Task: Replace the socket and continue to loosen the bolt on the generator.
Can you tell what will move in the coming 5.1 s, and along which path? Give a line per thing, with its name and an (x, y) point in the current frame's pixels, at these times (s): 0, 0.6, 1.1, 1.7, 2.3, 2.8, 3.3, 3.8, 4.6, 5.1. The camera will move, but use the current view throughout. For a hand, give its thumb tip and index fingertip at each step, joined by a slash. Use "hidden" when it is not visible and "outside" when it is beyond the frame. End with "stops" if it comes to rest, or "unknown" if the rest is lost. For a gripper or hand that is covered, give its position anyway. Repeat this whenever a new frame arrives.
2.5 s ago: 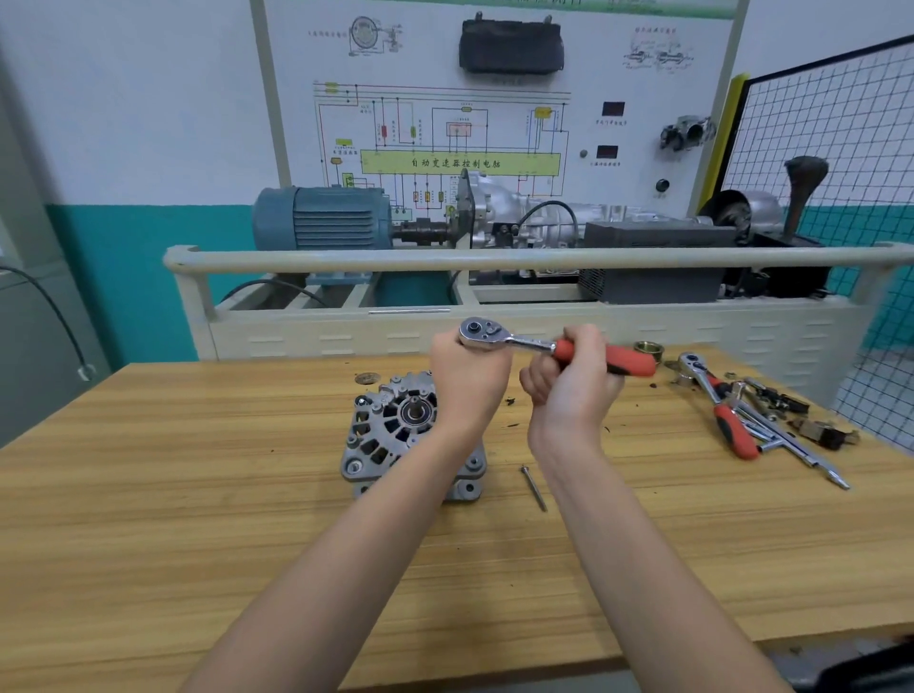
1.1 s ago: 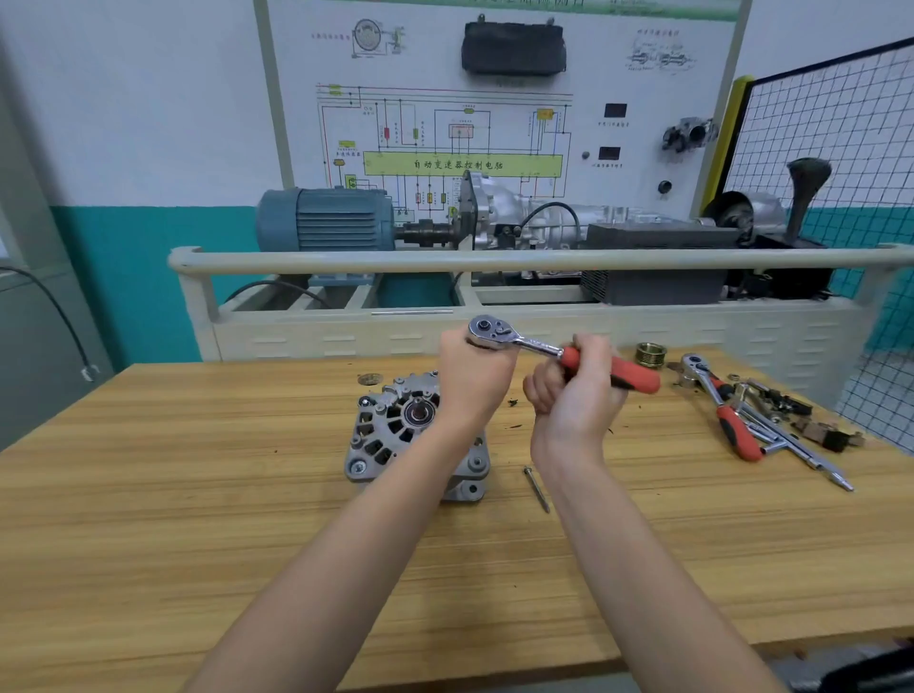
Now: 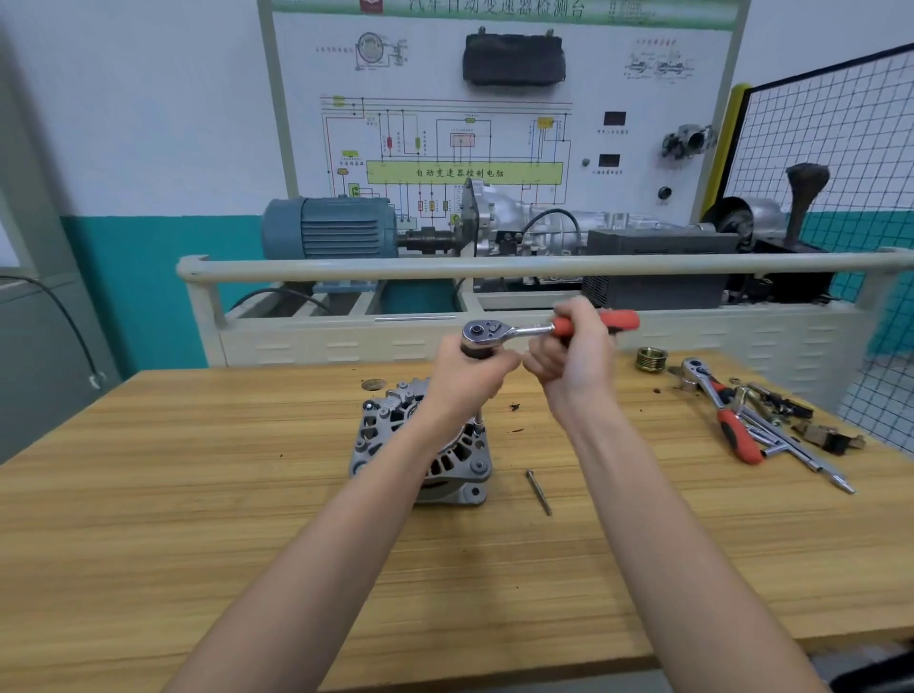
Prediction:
red-handled ratchet wrench with socket extension: (551, 329) (554, 364) (546, 319) (532, 308) (557, 337) (556, 349) (541, 303) (551, 353) (554, 350) (557, 332)
left hand: (512, 362)/(498, 370) (501, 355)/(486, 362) (510, 364)/(495, 370) (522, 373)/(498, 385) (515, 362)/(501, 374) (507, 350)/(494, 355) (528, 373)/(504, 380) (502, 361)/(492, 367) (504, 351)/(502, 358) (510, 353)/(500, 358)
right hand: (547, 307)/(572, 336) (558, 344)/(568, 371) (539, 299)/(560, 323) (521, 289)/(561, 312) (554, 317)/(573, 346) (556, 329)/(567, 356) (531, 285)/(569, 309) (551, 329)/(565, 359) (554, 329)/(565, 355) (550, 311)/(567, 337)

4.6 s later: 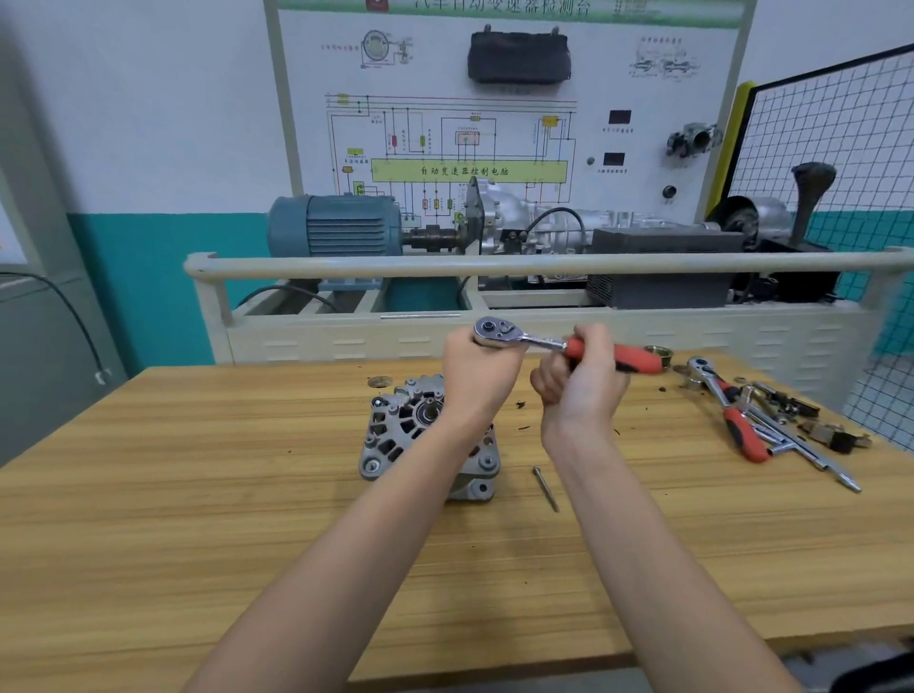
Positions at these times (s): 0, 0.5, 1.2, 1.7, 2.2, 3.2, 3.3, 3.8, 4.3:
red-handled ratchet wrench with socket extension: (564, 347) (568, 329) (550, 309) (575, 336) (571, 340) (572, 367) (582, 349) (579, 333) (556, 307)
left hand: (514, 348)/(512, 355) (520, 350)/(511, 355) (534, 370)/(513, 375) (528, 357)/(519, 366) (522, 352)/(512, 355) (519, 350)/(505, 360) (528, 356)/(517, 371) (529, 356)/(519, 360) (540, 370)/(519, 385)
right hand: (565, 326)/(576, 353) (560, 309)/(578, 334) (534, 288)/(568, 311) (571, 318)/(591, 346) (569, 321)/(583, 346) (574, 346)/(586, 378) (578, 328)/(594, 358) (573, 315)/(588, 338) (544, 288)/(582, 313)

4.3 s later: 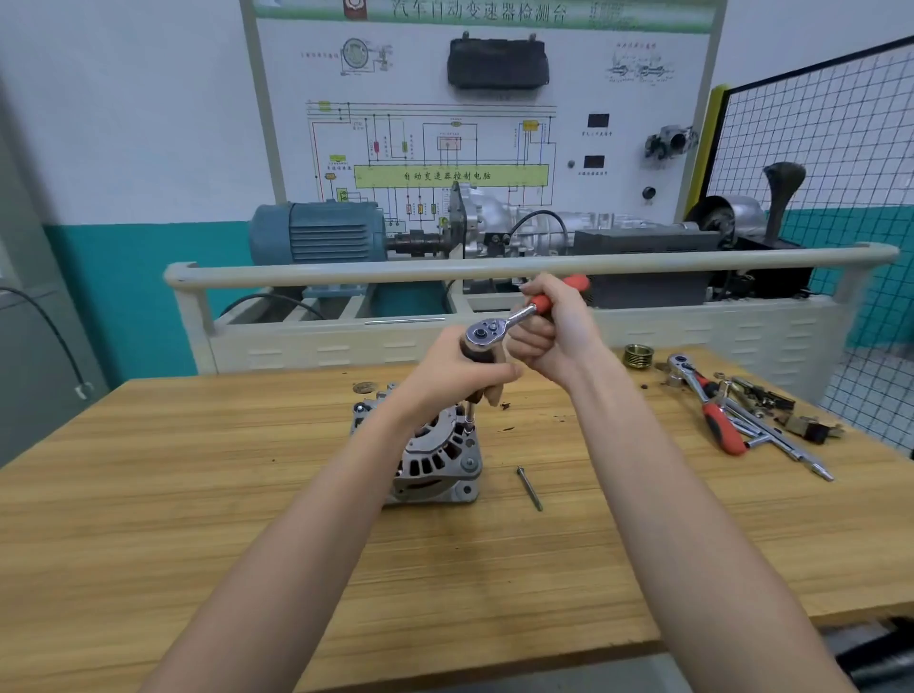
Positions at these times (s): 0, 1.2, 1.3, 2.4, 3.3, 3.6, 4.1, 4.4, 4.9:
red-handled ratchet wrench with socket extension: (530, 309) (546, 344) (547, 363) (540, 313) (528, 303) (555, 336) (523, 303) (540, 317) (531, 307)
left hand: (516, 371)/(495, 386) (496, 350)/(487, 355) (492, 350)/(485, 361) (513, 372)/(503, 383) (517, 369)/(494, 375) (506, 347)/(496, 357) (510, 365)/(489, 376) (498, 351)/(489, 358) (512, 372)/(497, 387)
right hand: (519, 291)/(554, 314) (544, 327)/(557, 351) (549, 345)/(559, 371) (528, 295)/(563, 318) (517, 288)/(556, 306) (548, 320)/(567, 345) (510, 288)/(550, 306) (530, 301)/(551, 322) (519, 289)/(559, 309)

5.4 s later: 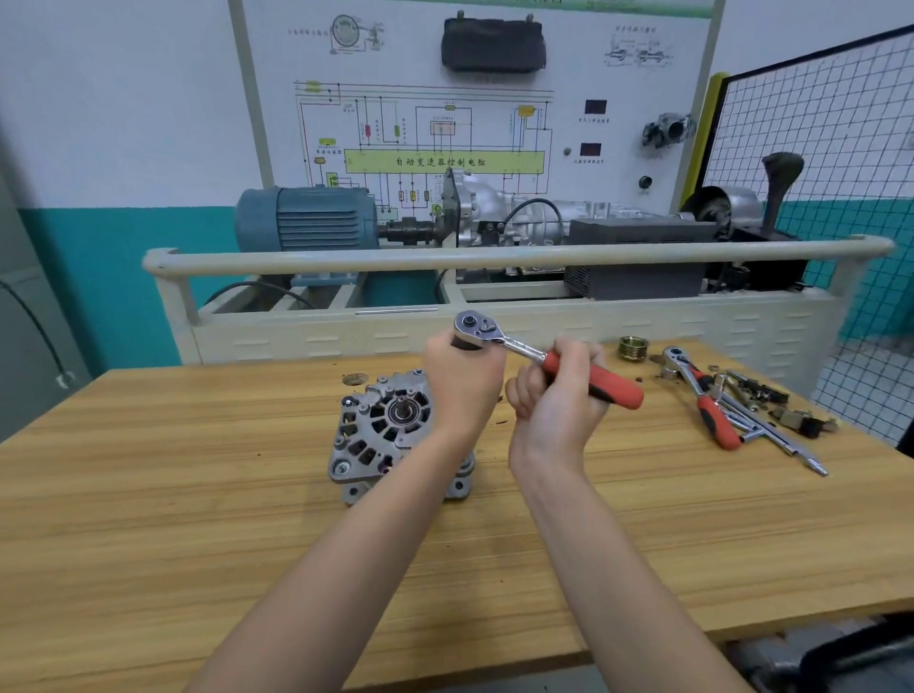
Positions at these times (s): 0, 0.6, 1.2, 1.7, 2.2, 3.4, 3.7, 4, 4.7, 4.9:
red-handled ratchet wrench with socket extension: (546, 359) (548, 321) (526, 293) (552, 341) (545, 320) (544, 324) (530, 303) (555, 369) (553, 358) (556, 353)
left hand: (490, 341)/(480, 357) (497, 351)/(489, 358) (512, 363)/(485, 368) (497, 350)/(487, 362) (492, 350)/(480, 358) (496, 355)/(485, 371) (503, 364)/(485, 368) (496, 348)/(484, 364) stops
right hand: (544, 339)/(557, 367) (538, 305)/(563, 332) (516, 278)/(554, 298) (548, 322)/(566, 353) (537, 306)/(556, 328) (537, 307)/(562, 332) (516, 285)/(550, 305) (554, 350)/(569, 381) (552, 337)/(566, 367) (553, 332)/(569, 362)

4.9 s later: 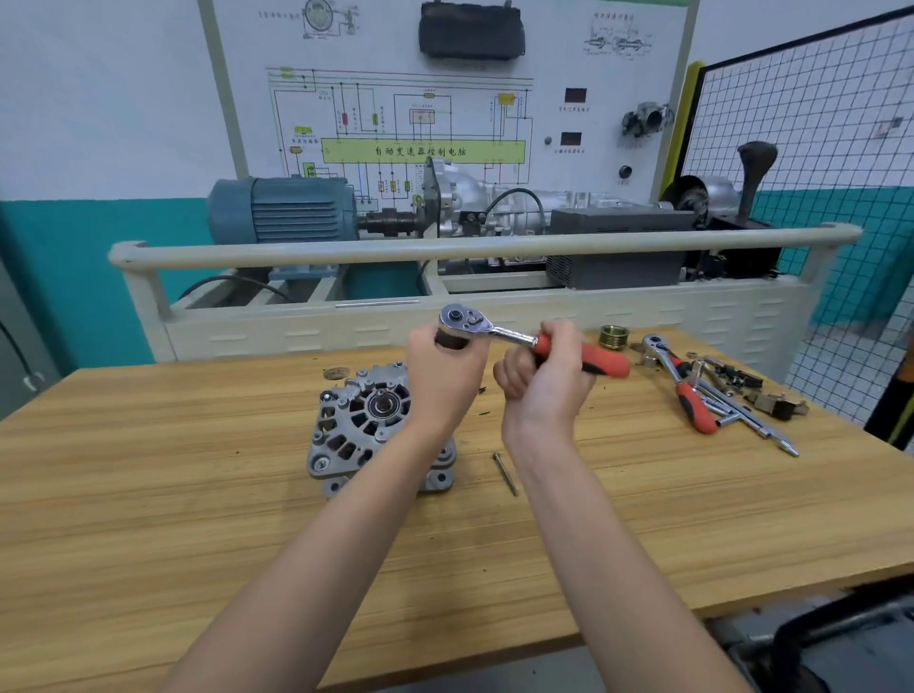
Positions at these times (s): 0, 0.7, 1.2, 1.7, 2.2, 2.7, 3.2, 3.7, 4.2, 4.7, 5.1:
red-handled ratchet wrench with socket extension: (534, 343) (523, 362) (497, 289) (536, 343) (523, 310) (509, 290) (524, 349) (512, 294) (517, 302) (517, 350) (499, 286)
left hand: (479, 334)/(462, 352) (470, 339)/(456, 352) (496, 363)/(467, 368) (481, 341)/(467, 361) (479, 342)/(465, 345) (490, 351)/(467, 360) (474, 334)/(461, 345) (481, 349)/(462, 351) (490, 355)/(475, 366) (469, 332)/(454, 344) (491, 354)/(473, 368)
right hand: (531, 322)/(547, 352) (525, 340)/(533, 372) (482, 269)/(515, 290) (531, 323)/(547, 355) (512, 293)/(531, 314) (499, 274)/(535, 294) (522, 328)/(532, 358) (498, 275)/(524, 299) (506, 283)/(537, 309) (516, 329)/(527, 354) (486, 267)/(524, 286)

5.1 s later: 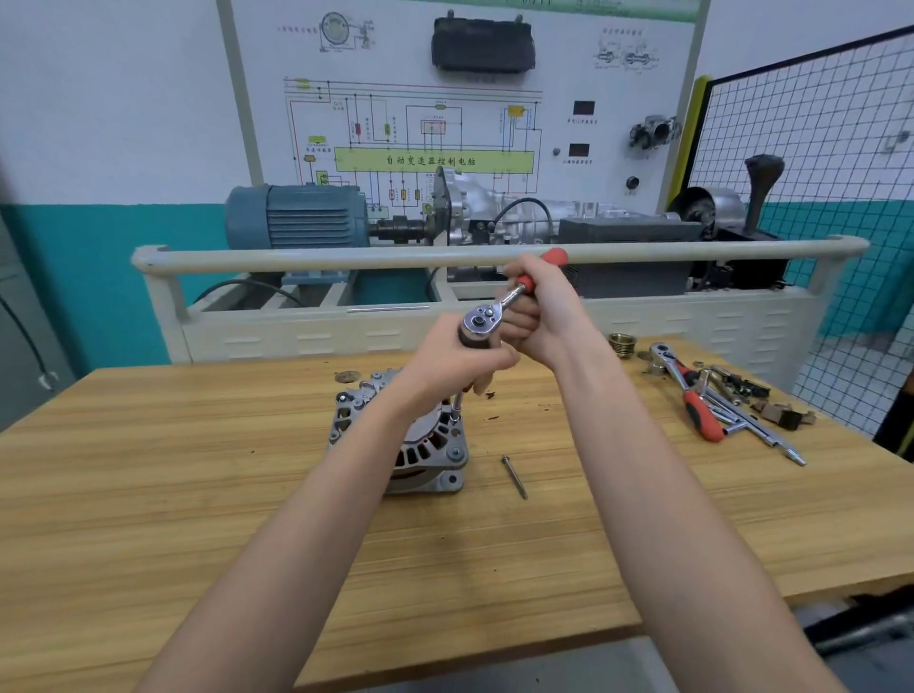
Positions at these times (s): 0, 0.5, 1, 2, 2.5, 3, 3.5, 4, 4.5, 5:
red-handled ratchet wrench with socket extension: (514, 293) (544, 350) (532, 315) (533, 352) (532, 310) (510, 290) (538, 350) (536, 314) (513, 290) (523, 346)
left hand: (505, 358)/(488, 371) (492, 342)/(482, 350) (486, 340)/(472, 343) (484, 343)/(471, 351) (492, 346)/(474, 348) (503, 356)/(484, 371) (486, 340)/(475, 348) (487, 344)/(475, 347) (490, 352)/(474, 363) (475, 337)/(464, 344)
right hand: (501, 274)/(538, 293) (539, 332)/(553, 354) (521, 302)/(541, 321) (527, 331)/(541, 356) (521, 296)/(541, 317) (496, 275)/(537, 293) (533, 330)/(545, 356) (527, 300)/(545, 319) (501, 277)/(532, 294) (519, 326)/(532, 352)

